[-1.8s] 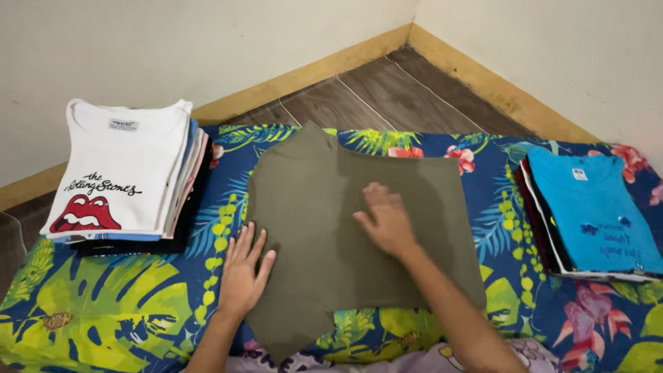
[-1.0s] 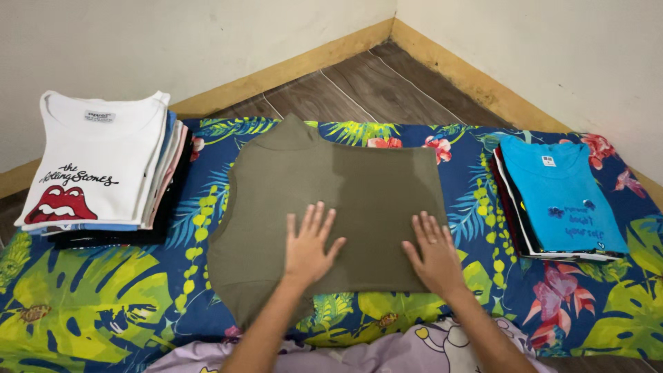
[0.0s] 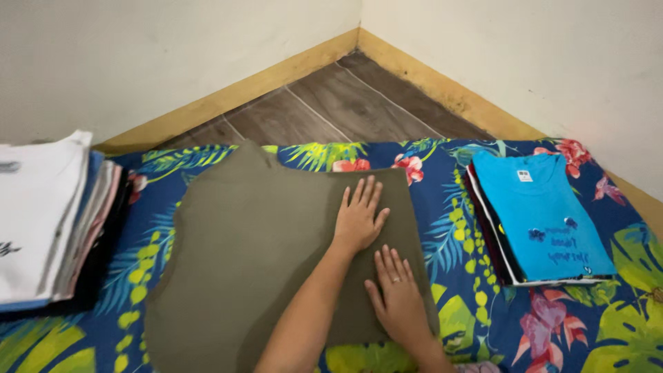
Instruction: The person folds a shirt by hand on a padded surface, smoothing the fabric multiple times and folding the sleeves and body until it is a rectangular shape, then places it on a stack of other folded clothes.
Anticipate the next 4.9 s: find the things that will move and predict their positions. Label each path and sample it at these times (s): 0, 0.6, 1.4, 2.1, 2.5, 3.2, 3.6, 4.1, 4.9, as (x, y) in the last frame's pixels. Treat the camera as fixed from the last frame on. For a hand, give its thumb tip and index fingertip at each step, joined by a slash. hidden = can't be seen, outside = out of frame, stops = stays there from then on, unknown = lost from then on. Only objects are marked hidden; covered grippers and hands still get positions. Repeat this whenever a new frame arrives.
left hand: (386, 212)/(377, 184) (385, 205)/(378, 177) (387, 251)/(387, 219) (259, 287)/(244, 252) (195, 310)/(169, 282) (209, 333)/(160, 312) (276, 341)/(260, 306) (221, 302)/(206, 268) (204, 311)/(190, 278)
right hand: (370, 283)/(380, 252) (370, 286)/(380, 254) (376, 287)/(399, 255) (385, 290)/(404, 258) (343, 304)/(360, 265) (403, 324)/(423, 287) (319, 337)/(327, 298) (397, 306)/(413, 270) (311, 301)/(322, 257)

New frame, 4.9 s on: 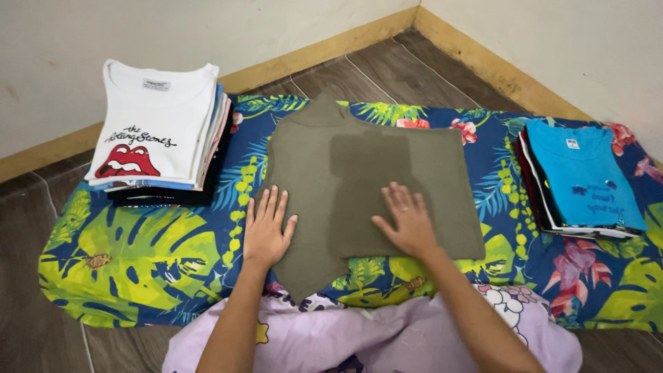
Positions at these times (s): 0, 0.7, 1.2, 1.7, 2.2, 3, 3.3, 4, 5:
left hand: (294, 218)/(283, 192) (372, 213)/(356, 188) (328, 207)/(312, 179) (304, 188)/(286, 168) (303, 183)/(282, 164) (401, 215)/(386, 185) (420, 227)/(410, 194) (293, 220)/(283, 190) (370, 225)/(357, 191)
right hand: (376, 222)/(387, 188) (436, 218)/(454, 194) stops

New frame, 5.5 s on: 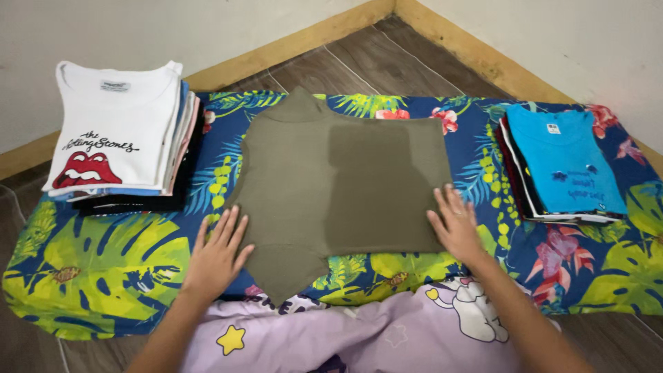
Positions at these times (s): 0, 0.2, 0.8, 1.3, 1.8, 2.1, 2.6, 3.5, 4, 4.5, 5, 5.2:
olive green T-shirt: (340, 186) (340, 186) (342, 188) (341, 163) (342, 163) (343, 163) (344, 166) (346, 199) stops
left hand: (251, 248)/(243, 216) (217, 276)/(229, 240) (256, 273)/(260, 260) (238, 171)/(238, 192) (236, 176)/(225, 181) (229, 168)/(221, 177) (236, 191)/(226, 192) (244, 241)/(234, 229) (265, 243)/(264, 220) (353, 270)/(344, 238) (294, 263)/(274, 239) (242, 257)/(234, 263)
right hand: (430, 214)/(439, 188) (453, 239)/(447, 221) (452, 247)/(449, 238) (441, 182)/(443, 185) (447, 179)/(450, 175) (445, 178)/(452, 175) (453, 185)/(462, 182) (453, 224)/(462, 214) (442, 229)/(448, 215) (423, 258)/(436, 225) (416, 259)/(427, 227) (415, 259)/(428, 227)

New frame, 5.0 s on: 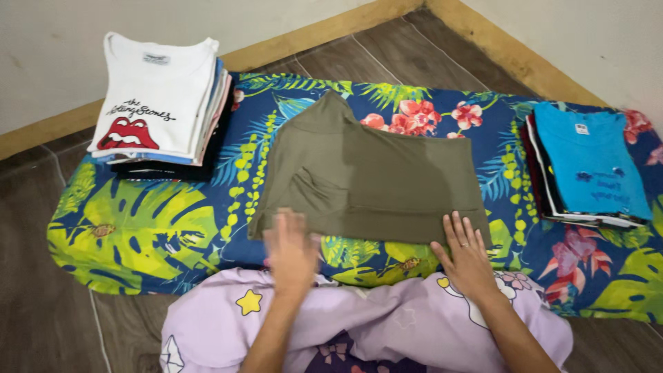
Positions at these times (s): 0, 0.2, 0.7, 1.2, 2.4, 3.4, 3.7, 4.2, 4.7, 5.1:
left hand: (315, 238)/(298, 214) (266, 229)/(257, 234) (261, 226)/(254, 235) (279, 212)/(271, 206) (316, 200)/(307, 175) (361, 231)/(355, 202) (374, 239)/(369, 208) (411, 243)/(409, 214) (361, 242)/(354, 213) (325, 245)/(308, 214)
right hand: (434, 246)/(447, 215) (432, 246)/(448, 216) (433, 246)/(448, 216) (420, 234)/(434, 209) (322, 220)/(322, 189) (391, 249)/(403, 214) (424, 247)/(433, 211) (429, 246)/(439, 213) (443, 239)/(462, 210) (446, 237)/(464, 210)

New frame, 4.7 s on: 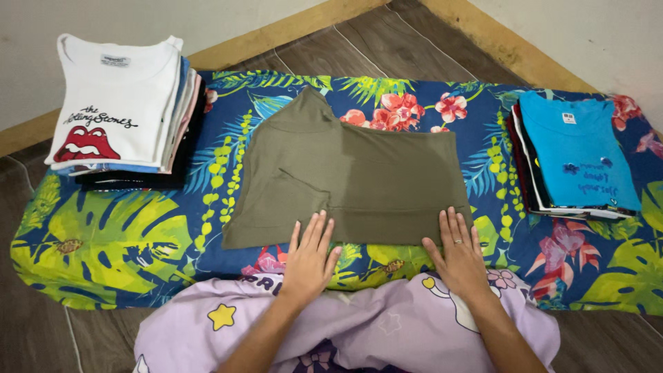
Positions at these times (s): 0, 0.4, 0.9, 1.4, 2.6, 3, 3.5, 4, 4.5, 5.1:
left hand: (339, 250)/(331, 220) (302, 255)/(283, 224) (232, 237)/(219, 226) (236, 242)/(229, 242) (294, 251)/(291, 219) (277, 233)/(255, 198) (348, 153)/(345, 141) (368, 155)/(361, 127) (312, 120)/(300, 94) (296, 93)/(290, 93)
right hand: (427, 244)/(446, 212) (429, 241)/(448, 212) (428, 241)/(449, 212) (427, 244)/(448, 214) (396, 247)/(415, 210) (426, 222)/(445, 189) (433, 140)/(434, 131) (393, 151)/(393, 132) (429, 142)/(429, 121) (428, 141)/(430, 136)

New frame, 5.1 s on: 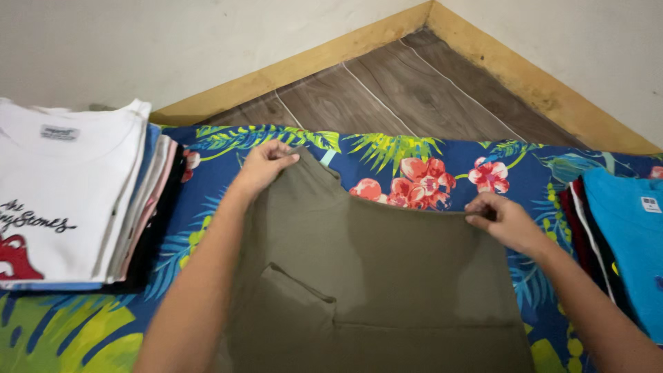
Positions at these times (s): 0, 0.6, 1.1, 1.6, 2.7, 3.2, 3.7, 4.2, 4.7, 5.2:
olive green T-shirt: (371, 288) (369, 324) (361, 324) (367, 325) (361, 326) (363, 322) (362, 316) (360, 317) stops
left hand: (298, 157)/(291, 154) (227, 294)/(229, 279) (231, 246)/(218, 255) (229, 250)/(213, 254) (378, 288)/(372, 281) (383, 291)/(374, 283) (386, 295)/(379, 288) (394, 303)/(380, 295) (376, 284)/(381, 263) (383, 288)/(383, 252)
right hand: (465, 221)/(467, 214) (483, 326)/(482, 298) (470, 280)/(469, 262) (465, 276)/(468, 257) (357, 354)/(355, 326) (376, 310)/(384, 278) (455, 305)/(472, 309) (518, 315)/(520, 289) (485, 307)/(493, 286) (462, 278)/(498, 248)

